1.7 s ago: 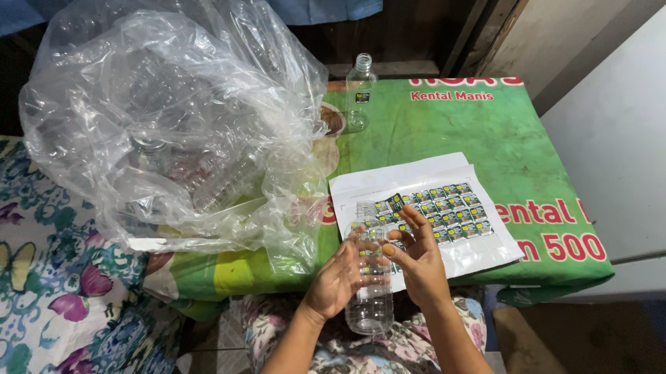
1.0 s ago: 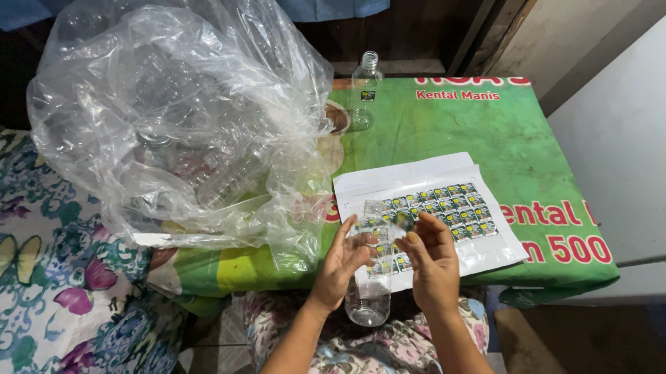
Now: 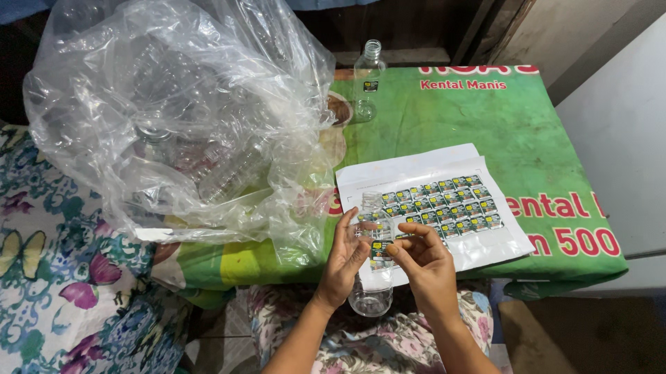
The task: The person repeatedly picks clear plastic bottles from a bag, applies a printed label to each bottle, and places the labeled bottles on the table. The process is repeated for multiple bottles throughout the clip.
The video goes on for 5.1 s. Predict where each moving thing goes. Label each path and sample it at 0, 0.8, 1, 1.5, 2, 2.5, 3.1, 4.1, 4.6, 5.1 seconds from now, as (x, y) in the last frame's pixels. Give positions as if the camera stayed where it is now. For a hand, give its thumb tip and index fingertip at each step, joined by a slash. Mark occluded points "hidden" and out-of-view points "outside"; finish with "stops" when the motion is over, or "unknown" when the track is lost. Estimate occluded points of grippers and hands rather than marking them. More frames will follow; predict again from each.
clear plastic bottle: (371, 257) (372, 256) (371, 256) (371, 257) (365, 253) (371, 257) (374, 259) (379, 215) (390, 165) (398, 127)
small black and yellow label: (381, 248) (380, 249) (380, 249) (380, 249) (378, 245) (378, 246) (379, 247) (381, 218) (391, 169) (398, 132)
left hand: (365, 243)/(357, 209) (366, 245)/(357, 209) (367, 245)/(357, 209) (367, 246)/(356, 210) (363, 244)/(348, 208) (362, 241)/(353, 210) (364, 243)/(357, 209) (373, 230)/(354, 179) (362, 217)/(355, 193) (371, 210)/(365, 187)
right hand: (392, 249)/(401, 227) (392, 248)/(401, 227) (391, 249)/(400, 228) (394, 247)/(402, 228) (404, 241)/(404, 226) (393, 244)/(398, 223) (393, 238)/(398, 221) (362, 256)/(386, 204) (371, 194)/(399, 159) (378, 148)/(406, 126)

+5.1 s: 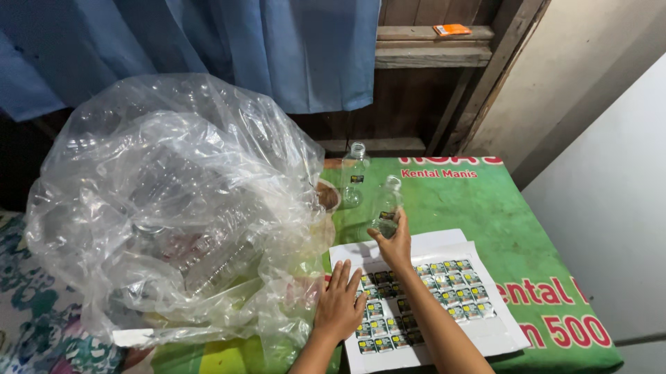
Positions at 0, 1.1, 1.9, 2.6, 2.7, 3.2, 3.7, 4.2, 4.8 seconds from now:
clear plastic bottle: (387, 211) (390, 182) stops
clear plastic bottle: hidden hidden hidden (266, 297) (285, 302) (333, 291) (342, 284) (331, 286) (329, 284)
small black and yellow label: (387, 216) (392, 185) stops
left hand: (365, 294)/(358, 270) (364, 299)/(355, 267) (251, 276)/(221, 250) (276, 305)/(240, 273) (298, 319)/(258, 283) (358, 308)/(321, 272) (367, 307)/(332, 278) (356, 301)/(316, 279) (357, 302)/(317, 279)
right hand: (370, 230)/(395, 209) (372, 228)/(391, 209) (346, 302)/(346, 291) (339, 294)/(340, 284) (341, 303)/(344, 293) (369, 356)/(371, 342) (406, 308)/(406, 294) (376, 294)/(374, 281) (391, 272)/(385, 265)

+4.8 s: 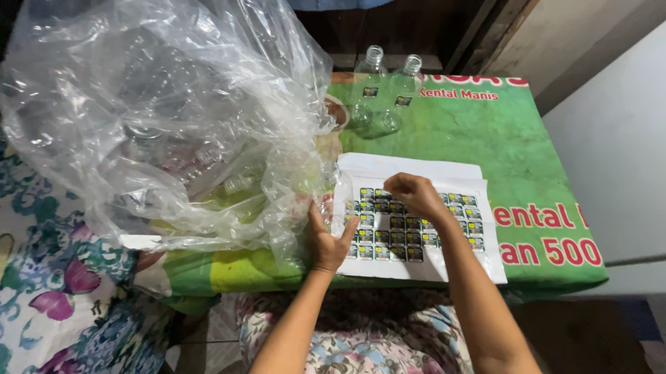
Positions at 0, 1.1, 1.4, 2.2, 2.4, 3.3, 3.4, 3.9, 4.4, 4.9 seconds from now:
clear plastic bottle: (329, 203) (336, 203) (334, 205) (367, 268) (366, 276) (374, 279) (375, 279) (381, 278) (382, 276) (372, 283)
small black and yellow label: hidden (397, 223) (396, 225) (394, 250) (396, 246) (389, 243) (392, 243) (405, 208) (412, 210) (411, 209)
left hand: (356, 220)/(317, 197) (360, 222)/(321, 198) (360, 224)/(325, 200) (352, 265)/(369, 238) (345, 278)/(379, 247) (359, 287)/(384, 249) (361, 287)/(383, 248) (374, 288)/(381, 245) (377, 287)/(366, 236) (365, 275)/(356, 233)
right hand: (392, 193)/(386, 187) (404, 234)/(399, 226) (408, 239)/(399, 228) (403, 253)/(405, 233) (402, 253)/(405, 233) (402, 244)/(404, 232) (405, 244)/(408, 233) (395, 264)/(414, 218) stops

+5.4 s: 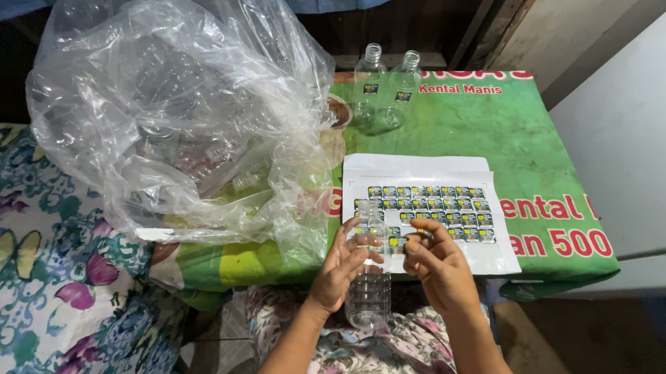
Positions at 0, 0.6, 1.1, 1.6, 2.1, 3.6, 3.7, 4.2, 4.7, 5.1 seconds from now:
small black and yellow label: (398, 243) (379, 257) stops
right hand: (413, 245)/(414, 223) (394, 256)/(396, 236) (393, 256)/(397, 237) unknown

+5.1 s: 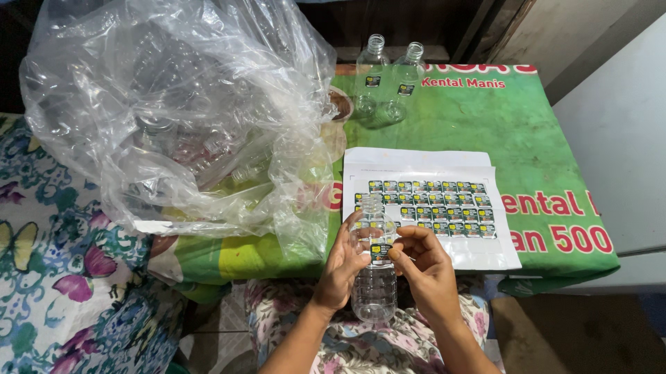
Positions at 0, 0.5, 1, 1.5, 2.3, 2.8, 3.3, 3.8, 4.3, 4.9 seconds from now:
clear plastic bottle: (374, 260) (373, 261) (372, 260) (377, 264) (373, 264) (397, 205) (439, 117) (432, 92) stops
small black and yellow label: (380, 253) (381, 253) (384, 249) (386, 255) (374, 250) (402, 211) (439, 125) (434, 98) stops
left hand: (366, 258)/(362, 212) (366, 266)/(361, 212) (367, 264)/(359, 212) (366, 268)/(365, 212) (357, 263)/(361, 210) (366, 211)/(360, 181) (378, 210)/(370, 185) (376, 209)/(369, 184) (376, 209)/(369, 184) (358, 211)/(361, 191)
right hand: (393, 253)/(399, 234) (397, 251)/(401, 233) (409, 244)/(411, 228) (403, 249)/(410, 222) (388, 268)/(396, 223) (377, 240)/(400, 193) (414, 142)/(447, 113) (413, 116)/(443, 90) (412, 119)/(448, 95) (364, 220)/(366, 200)

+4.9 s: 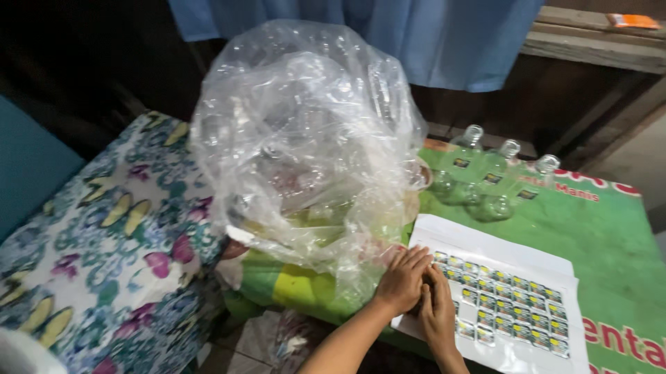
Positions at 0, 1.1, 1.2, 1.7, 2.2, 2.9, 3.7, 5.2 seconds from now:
clear plastic bottle: hidden (313, 193) (315, 197) (315, 234) (404, 302) (411, 280) (416, 278) (413, 274)
left hand: (423, 276)/(430, 257) (316, 197)/(308, 178) (316, 195)/(307, 177) (297, 195)/(305, 188) (394, 241)/(406, 239) (398, 261)/(413, 256) (399, 260)/(418, 259) (399, 262)/(418, 254)
right hand: (426, 287)/(432, 268) (414, 293)/(414, 279) (414, 293)/(414, 280) (411, 291)/(411, 278) (420, 314)/(422, 281) (487, 310)/(487, 296) (482, 308)/(487, 291) (468, 137)/(479, 116)

